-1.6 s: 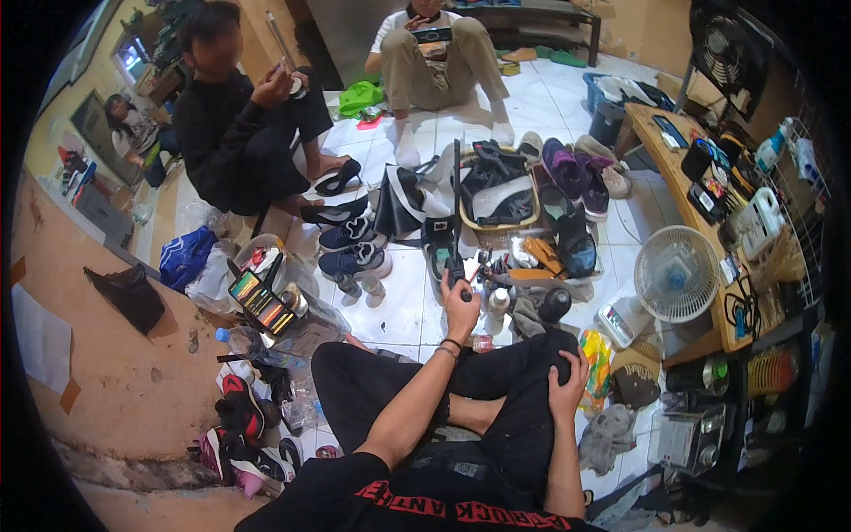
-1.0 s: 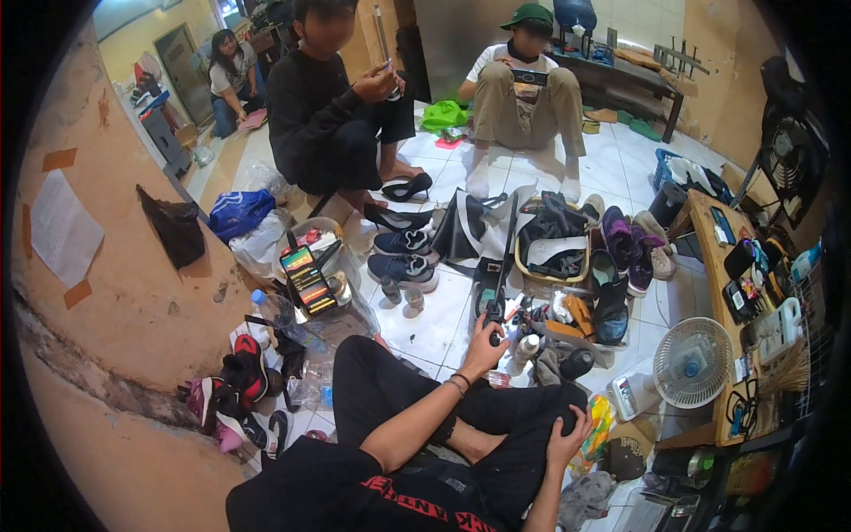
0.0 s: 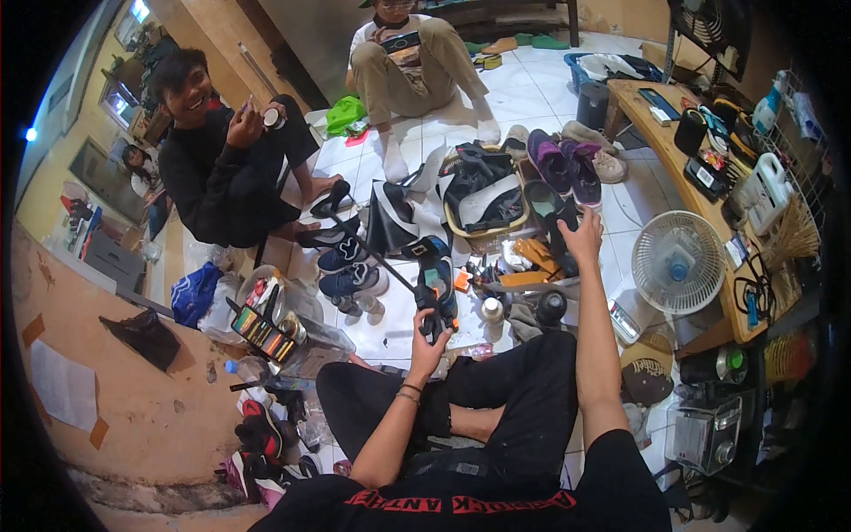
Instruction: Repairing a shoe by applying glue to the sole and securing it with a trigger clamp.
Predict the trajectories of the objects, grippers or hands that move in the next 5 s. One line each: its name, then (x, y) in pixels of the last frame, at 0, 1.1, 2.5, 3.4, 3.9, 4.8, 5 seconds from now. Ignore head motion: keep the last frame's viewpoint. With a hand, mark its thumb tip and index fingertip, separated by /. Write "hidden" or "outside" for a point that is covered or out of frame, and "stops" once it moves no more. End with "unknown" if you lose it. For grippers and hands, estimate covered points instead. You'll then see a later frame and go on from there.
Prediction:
black trigger bar clamp: (420, 297) (402, 308) (414, 304) (423, 313) (437, 297) (181, 502) (170, 469)
blue and black sports shoe: (437, 277) (435, 273) (443, 261) (440, 291) (448, 253) (171, 468) (182, 440)
blue and black sports shoe with white swoosh: (555, 219) (555, 219) (586, 184) (595, 323) (616, 313) (587, 300) (581, 309)
left hand: (447, 329)/(434, 311) (417, 340)/(405, 321) (417, 329)/(405, 318) (425, 351)/(408, 330) (406, 252)/(421, 271) (127, 489)/(129, 478) (119, 438)/(124, 434)
right hand: (562, 222)/(580, 206) (534, 242)/(546, 230) (572, 214)/(601, 197) (567, 367)/(605, 341) (590, 358)/(611, 343) (577, 344)/(606, 315) (571, 357)/(602, 327)

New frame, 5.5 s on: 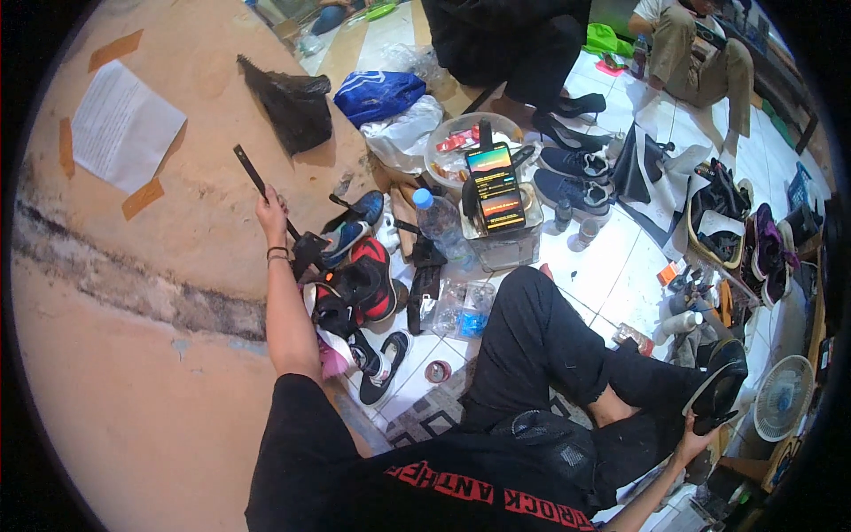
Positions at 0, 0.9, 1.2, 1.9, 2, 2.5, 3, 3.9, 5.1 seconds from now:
blue and black sports shoe with white swoosh: (718, 386) (589, 412) (597, 456) (615, 457) (616, 456) (619, 470) (639, 458) (609, 366) (612, 369)
left hand: (268, 184)/(276, 197) (485, 398)/(531, 320) (532, 502)/(605, 415) (595, 463)/(616, 427) (595, 467)/(616, 430) (591, 481)/(620, 447) (623, 448)/(651, 419) (608, 310)/(622, 318) (617, 311)/(624, 319)
right hand: (691, 413)/(715, 409) (605, 443)/(653, 405) (599, 475)/(650, 427) (621, 451)/(635, 437) (620, 452)/(633, 437) (627, 464)/(637, 452) (652, 436)/(666, 426) (640, 338)/(637, 327) (636, 338)/(639, 326)

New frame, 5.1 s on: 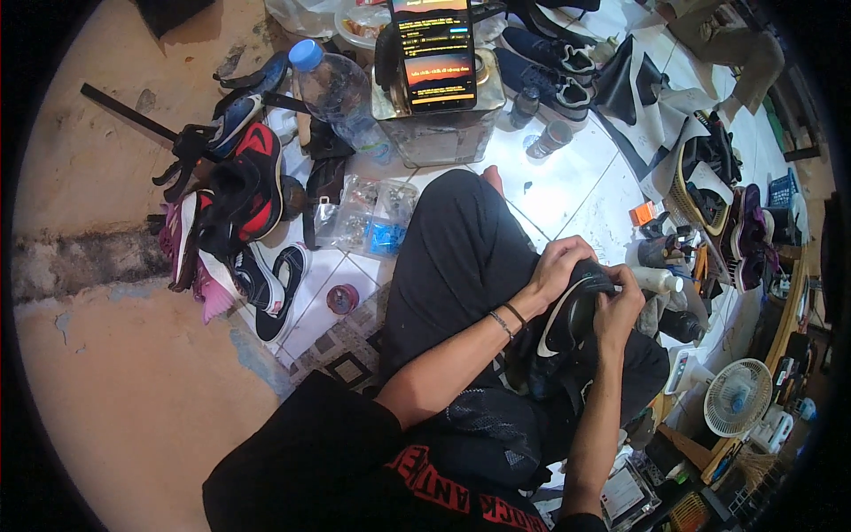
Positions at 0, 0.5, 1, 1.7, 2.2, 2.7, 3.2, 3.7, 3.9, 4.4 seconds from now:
blue and black sports shoe with white swoosh: (569, 323) (562, 321) (547, 474) (564, 514) (591, 495) (583, 507) (583, 499) (589, 498) (589, 501) (608, 477)
left hand: (585, 252)/(593, 264) (577, 242)/(587, 258) (500, 462)/(562, 431) outside/(566, 490) (556, 511)/(619, 444) (572, 519)/(623, 455) (577, 503)/(619, 448) (582, 499)/(616, 447) (580, 502)/(616, 452) (595, 484)/(644, 409)
right hand: (602, 289)/(609, 275) (599, 283)/(606, 274) (579, 446)/(600, 444) (579, 490)/(599, 492) (616, 466)/(636, 457) (608, 482)/(636, 481) (616, 474)/(632, 475) (619, 471)/(646, 472) (615, 473)/(643, 475) (642, 448)/(668, 446)

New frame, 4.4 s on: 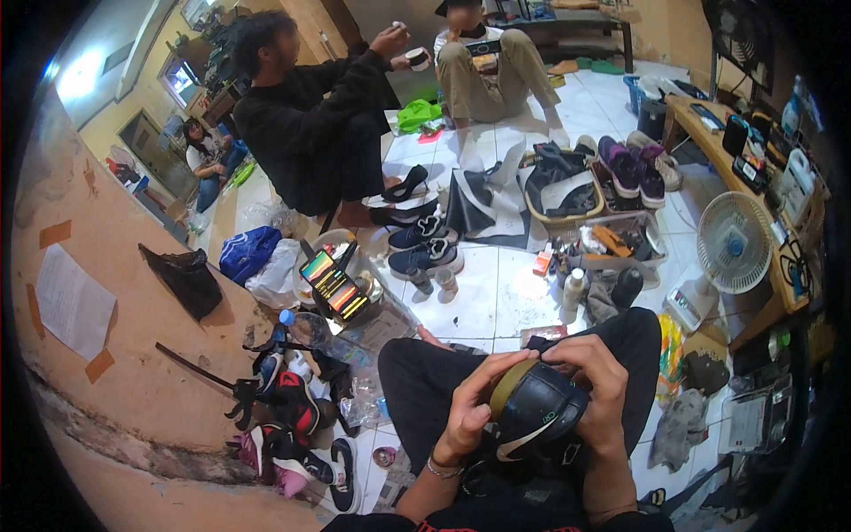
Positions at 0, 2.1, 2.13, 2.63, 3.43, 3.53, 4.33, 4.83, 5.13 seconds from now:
blue and black sports shoe with white swoosh: (535, 412) (483, 428) (484, 427) (491, 417) stops
left hand: (487, 412)/(524, 356) (486, 377)/(516, 371) (487, 378)/(517, 372) (496, 369)/(521, 371) (501, 379)/(514, 381) (501, 373)/(519, 381) (509, 380)/(517, 363) (511, 392)/(517, 362) (518, 393)/(519, 357)
right hand: (546, 376)/(553, 355) (531, 393)/(520, 364) (531, 393)/(522, 364) (574, 349)/(577, 341) stops

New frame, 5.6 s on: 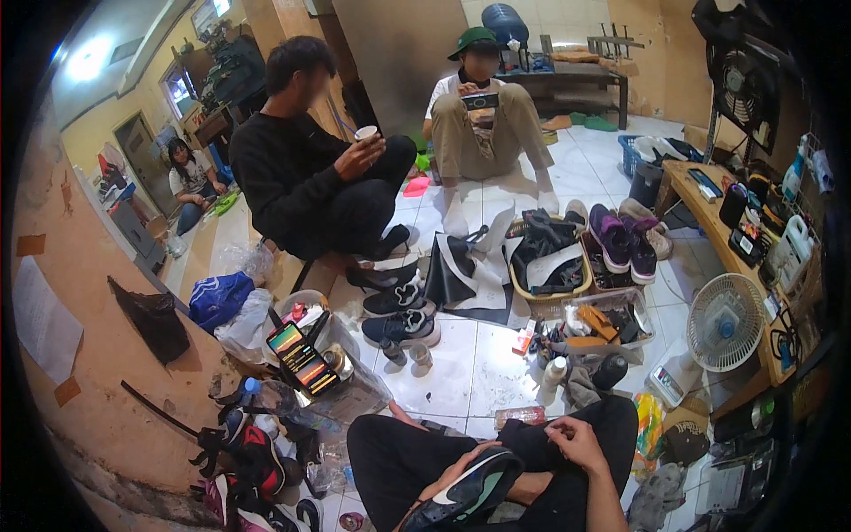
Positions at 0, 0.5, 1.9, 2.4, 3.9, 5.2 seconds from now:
left hand: (478, 449)/(501, 445) (480, 454)/(499, 445) (488, 484)/(491, 448) (483, 476)/(489, 448) (492, 468)/(502, 447) (477, 452)/(497, 447)
right hand: (549, 431)/(550, 431) (555, 427)/(557, 442) (577, 430)/(571, 440) (549, 415)/(545, 422) (501, 396)/(505, 406) (529, 408)/(530, 424)

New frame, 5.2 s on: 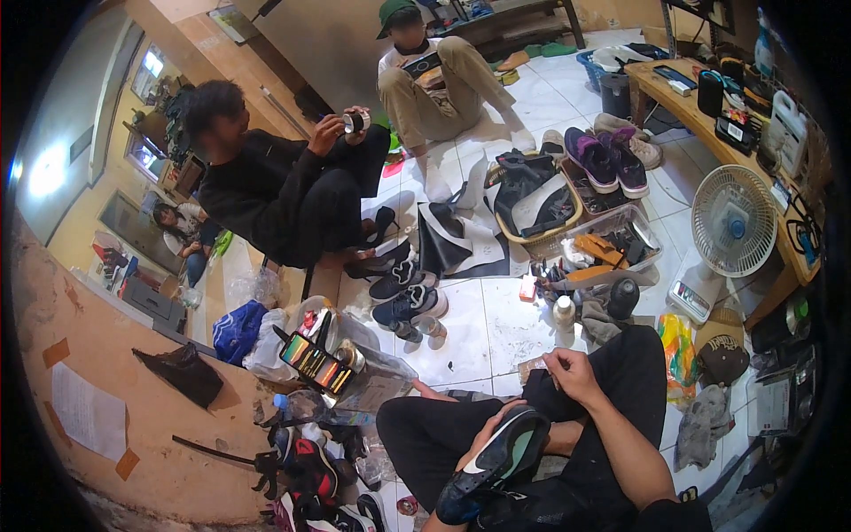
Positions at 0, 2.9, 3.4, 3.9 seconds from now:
right hand: (544, 357)/(551, 373) (531, 384)/(533, 387) (529, 393)/(538, 395) (530, 393)/(540, 395)

